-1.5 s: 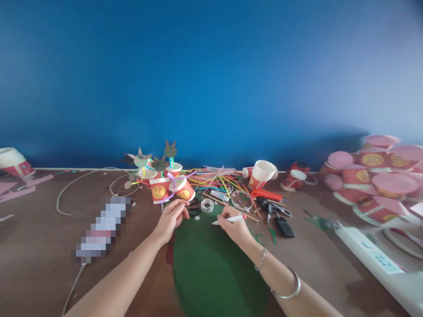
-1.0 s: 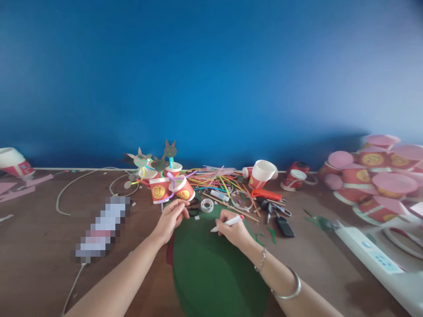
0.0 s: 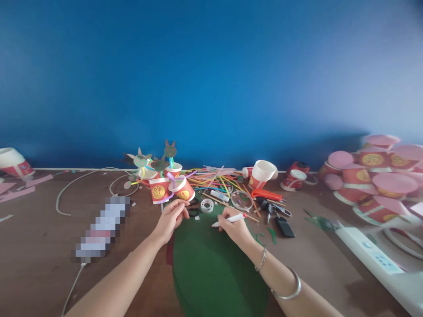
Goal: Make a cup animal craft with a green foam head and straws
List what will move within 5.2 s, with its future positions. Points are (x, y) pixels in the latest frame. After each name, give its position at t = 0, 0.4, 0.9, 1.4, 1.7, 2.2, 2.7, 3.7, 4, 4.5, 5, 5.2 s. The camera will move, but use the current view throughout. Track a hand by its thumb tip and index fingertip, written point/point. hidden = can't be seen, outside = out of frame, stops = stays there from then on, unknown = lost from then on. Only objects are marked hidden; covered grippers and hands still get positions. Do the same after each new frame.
white marker with red end: (229, 220) (227, 222) (227, 222) (228, 221) (228, 221) (228, 221) (228, 221) (231, 216) (229, 220) (229, 218) (229, 219) (233, 213)
left hand: (186, 204)/(188, 205) (186, 204)/(189, 206) (187, 205)/(189, 206) (186, 204)/(189, 206) (186, 204)/(189, 206) (186, 204)/(187, 207) (187, 204)/(185, 209) (186, 203)/(185, 218) stops
right hand: (219, 217)/(224, 224) (217, 218)/(222, 225) (217, 219)/(222, 227) (218, 218)/(223, 225) (218, 218)/(223, 225) (218, 218)/(223, 225) (218, 218)/(223, 225) (221, 212)/(226, 220) (219, 217)/(224, 223) (219, 216)/(224, 222) (219, 217)/(224, 222) (222, 208)/(227, 216)

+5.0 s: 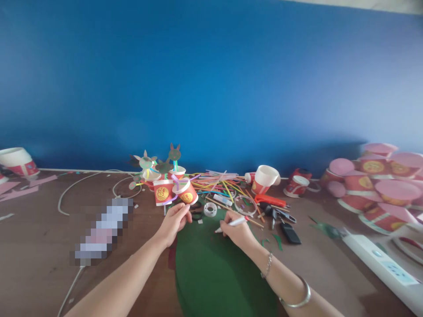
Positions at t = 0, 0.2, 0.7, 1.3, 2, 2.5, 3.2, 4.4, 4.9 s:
white marker with red end: (232, 225) (236, 217) (225, 220) (224, 223) (223, 223) (223, 223) (224, 222) (223, 222) (232, 215)
left hand: (191, 205)/(189, 220) (191, 205)/(189, 220) (191, 204)/(190, 219) (191, 204)/(189, 220) (191, 204)/(189, 220) (189, 204)/(187, 216) (189, 210)/(192, 210) (189, 210)/(192, 211) (185, 208)/(188, 208)
right hand: (222, 222)/(227, 228) (226, 212)/(230, 221) (215, 216)/(219, 224) (214, 221)/(219, 227) (214, 223)/(218, 227) (214, 221)/(218, 226) (215, 223)/(219, 227) (214, 223)/(218, 227) (223, 215)/(227, 220)

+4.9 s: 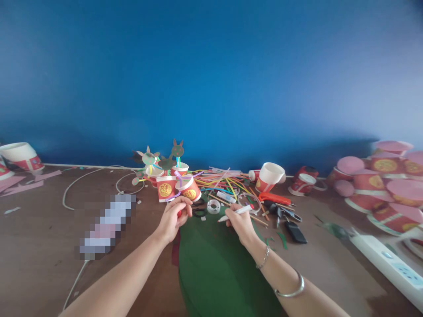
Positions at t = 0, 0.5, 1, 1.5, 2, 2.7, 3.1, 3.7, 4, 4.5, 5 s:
white marker with red end: (235, 213) (223, 219) (220, 222) stops
right hand: (226, 213)/(230, 218) (212, 216)/(218, 221) (210, 218)/(216, 226) stops

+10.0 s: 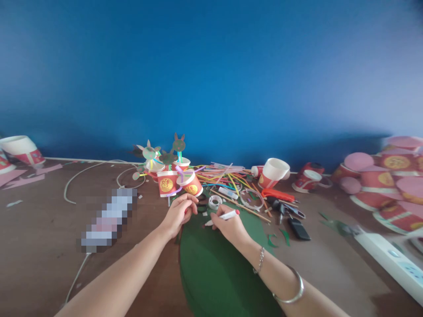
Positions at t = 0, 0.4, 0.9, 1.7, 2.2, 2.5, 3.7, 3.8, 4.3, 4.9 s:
white marker with red end: (222, 217) (227, 214) (232, 216) (227, 218) (227, 218) (228, 218) (219, 217) (218, 217) (216, 218) (215, 218)
right hand: (212, 215)/(218, 221) (220, 213)/(223, 218) (224, 215)/(230, 221) (215, 215)/(222, 222) (217, 215)/(223, 221) (218, 216)/(223, 222) (209, 210)/(215, 217) (208, 212)/(214, 219) (207, 214)/(214, 221) (204, 214)/(212, 221)

